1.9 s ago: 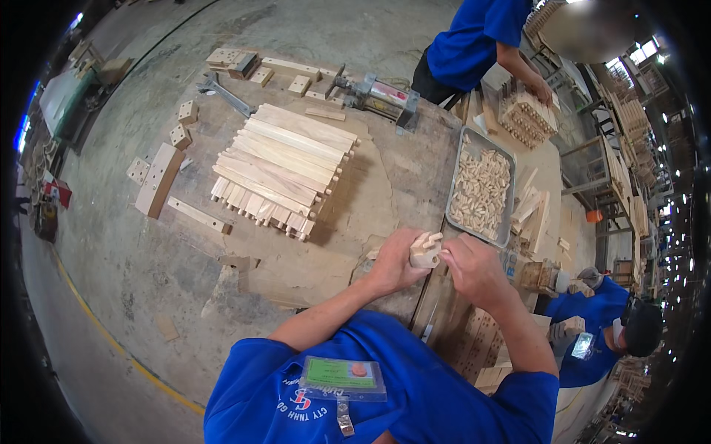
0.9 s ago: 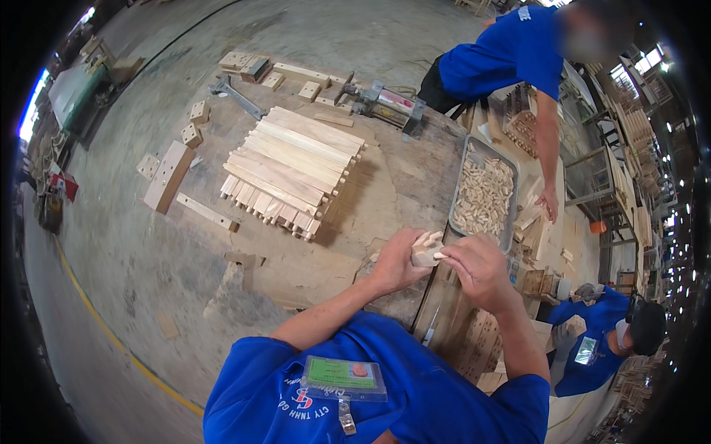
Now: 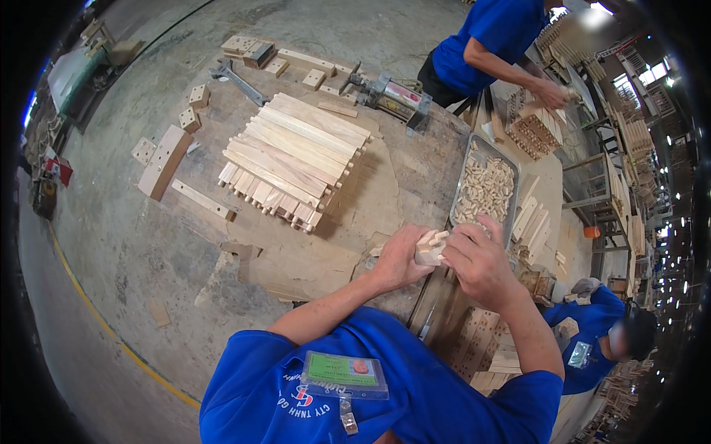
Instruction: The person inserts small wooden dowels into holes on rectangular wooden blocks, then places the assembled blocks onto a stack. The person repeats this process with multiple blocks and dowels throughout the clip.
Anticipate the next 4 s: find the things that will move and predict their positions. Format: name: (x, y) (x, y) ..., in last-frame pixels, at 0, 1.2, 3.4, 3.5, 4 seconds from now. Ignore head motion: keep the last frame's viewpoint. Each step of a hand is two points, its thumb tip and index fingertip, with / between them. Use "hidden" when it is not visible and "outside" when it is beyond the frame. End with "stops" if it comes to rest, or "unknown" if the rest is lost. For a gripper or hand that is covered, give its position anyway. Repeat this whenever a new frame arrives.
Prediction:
pair of rectangular wooden blocks: (430, 250) (411, 248) (413, 252) (416, 255) (410, 262)
long flat wooden hammering stick: (444, 307) (458, 301) (442, 286) (442, 283) (449, 284)
left hand: (434, 262)/(432, 233) (421, 258)/(417, 232) (428, 263)/(424, 239) (429, 264)/(426, 240) (418, 271)/(420, 245)
right hand: (450, 261)/(450, 255) (444, 311)/(464, 306) (453, 346)/(466, 325) (448, 346)/(459, 327) (457, 345)/(473, 333)

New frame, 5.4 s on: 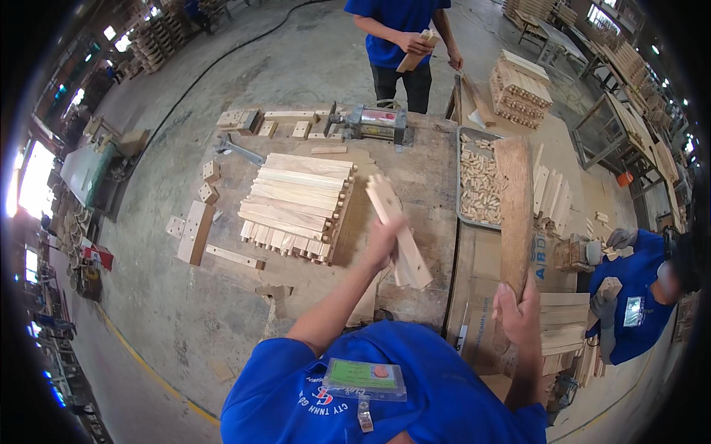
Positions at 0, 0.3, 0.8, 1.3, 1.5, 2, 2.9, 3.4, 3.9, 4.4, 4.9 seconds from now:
pair of rectangular wooden blocks: (398, 233) (415, 223) (425, 234) (418, 228) (441, 251) (358, 229) (305, 250) (276, 244) (283, 235) stops
long flat wooden hammering stick: (515, 231) (481, 253) (491, 218) (463, 228) (501, 223) (420, 254) stops
left hand: (404, 218)/(406, 216) (398, 188)/(418, 199) (414, 219)/(429, 216) (410, 219)/(426, 212) (425, 219)/(442, 224) (374, 214)/(343, 207) (295, 239)/(289, 234) (268, 234)/(262, 240) (262, 235)/(263, 241) (236, 197)/(251, 194) (243, 191)/(257, 187)
right hand: (500, 287)/(504, 270) (474, 298)/(479, 293) (492, 289)/(502, 274) (480, 291)/(491, 280) (480, 274)/(490, 265) (409, 262)/(412, 238) (341, 269)/(339, 243) (324, 266)/(314, 239) (324, 258)/(330, 221) (318, 240)/(353, 219) (338, 227)/(369, 216)

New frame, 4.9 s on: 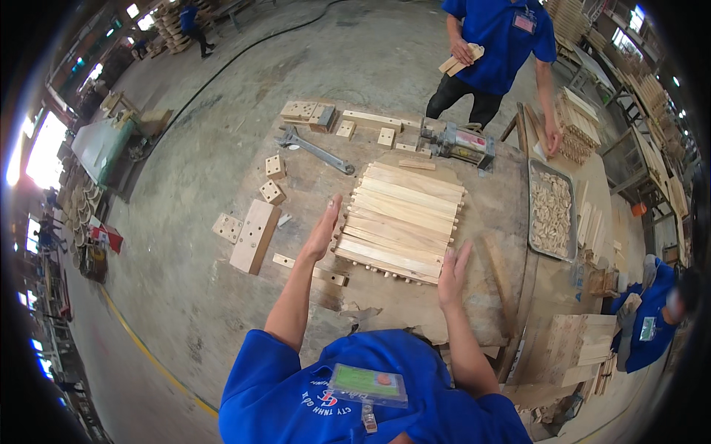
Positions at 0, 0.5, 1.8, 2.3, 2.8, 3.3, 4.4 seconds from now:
pair of rectangular wooden blocks: hidden hidden hidden hidden (591, 229) (582, 222) (517, 248)
left hand: (336, 202)/(341, 196) (370, 217)/(356, 191) (374, 164)/(371, 152) (363, 181)/(357, 168) (374, 242)/(367, 234) (432, 232)/(423, 226) (516, 223)/(518, 217)
right hand: (442, 251)/(464, 240) (432, 248)/(460, 235) (465, 207)/(477, 201) (540, 280)/(539, 278) (582, 239)/(591, 242) (568, 238)/(585, 236) (510, 284)/(510, 264)

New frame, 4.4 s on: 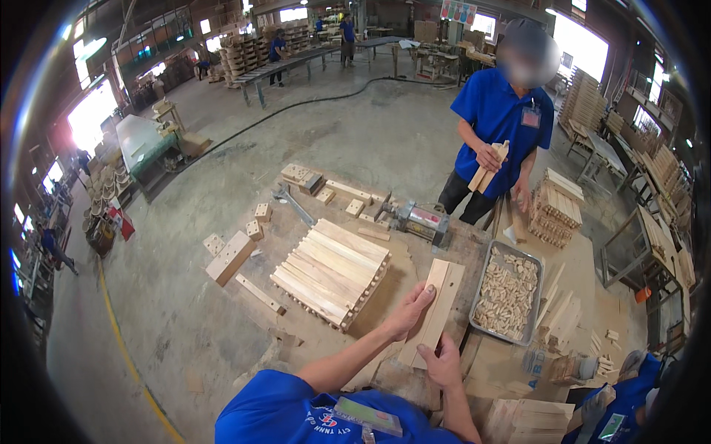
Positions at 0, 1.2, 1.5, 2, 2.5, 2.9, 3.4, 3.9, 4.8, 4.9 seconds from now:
pair of rectangular wooden blocks: (433, 313) (417, 316) (411, 327) (417, 327) (416, 346) (410, 354) (398, 352) (413, 347) stops
left hand: (431, 287)/(441, 285) (414, 300)/(425, 293) (419, 298)/(426, 296) (426, 333)/(427, 312) (418, 359)/(424, 340) (414, 366)/(423, 343) (411, 368)/(410, 351) (425, 361)/(422, 347) stops
right hand: (420, 346)/(427, 329) (425, 343)/(427, 320) (426, 327)/(417, 315) (406, 355)/(413, 333) (403, 368)/(405, 351) (399, 370)/(403, 354) (438, 345)/(437, 336) (488, 324)/(496, 318) (500, 314)/(492, 307) (500, 315)/(491, 307)

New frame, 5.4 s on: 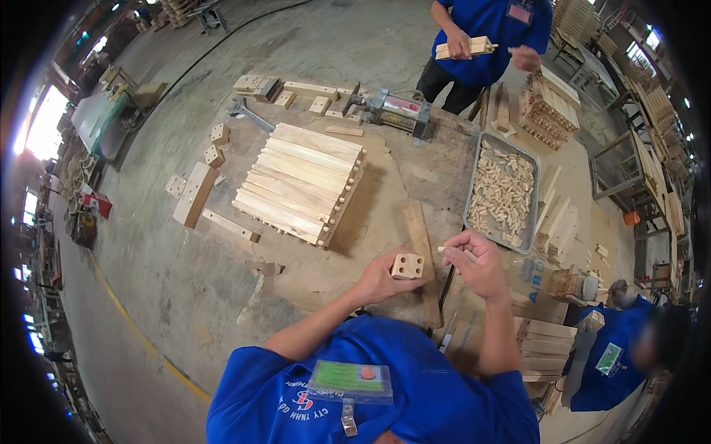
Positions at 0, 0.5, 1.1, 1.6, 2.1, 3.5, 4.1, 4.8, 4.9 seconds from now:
handful of small wooden dowels: (455, 251) hidden hidden hidden (460, 241) (436, 264) (450, 263) (463, 261) (461, 261)
right hand: (449, 251)/(449, 250) (409, 275)/(405, 268) (404, 272)/(405, 258) (448, 248)/(442, 236) (450, 240)/(447, 241) (435, 268)/(433, 262) (429, 277)/(428, 269) (453, 257)/(450, 251) (453, 260)/(450, 252)

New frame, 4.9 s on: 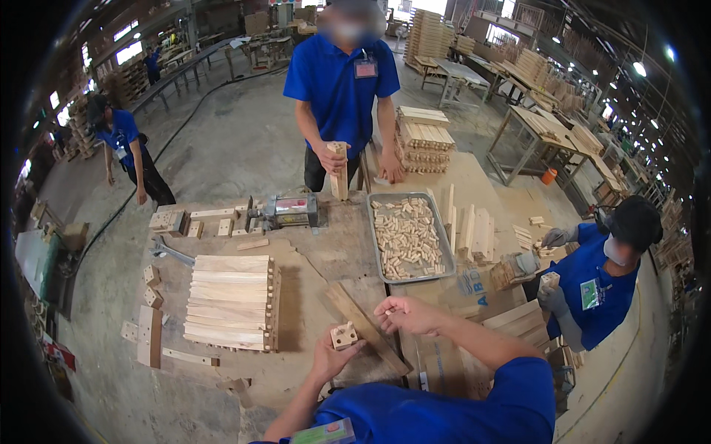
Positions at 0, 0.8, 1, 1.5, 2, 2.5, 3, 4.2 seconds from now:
pair of rectangular wooden blocks: (344, 336) (356, 331) (353, 334) (354, 333) (360, 326) (355, 323) hidden (356, 329)
handful of small wooden dowels: (388, 314) (362, 328) (354, 332) hidden hidden hidden hidden hidden
left hand: (362, 344)/(350, 333) (370, 338)/(357, 325) (370, 339)/(358, 326) (371, 337)/(356, 323) (375, 331)/(361, 317) (370, 331)/(356, 314) (366, 320)/(348, 305) (372, 337)/(355, 323)
right hand: (380, 316)/(375, 312) (367, 331)/(364, 329) (360, 337)/(356, 331) (352, 340)/(350, 337) (351, 333)/(359, 329) (355, 273)/(355, 271) (303, 266)/(303, 265) (385, 289)/(382, 285)

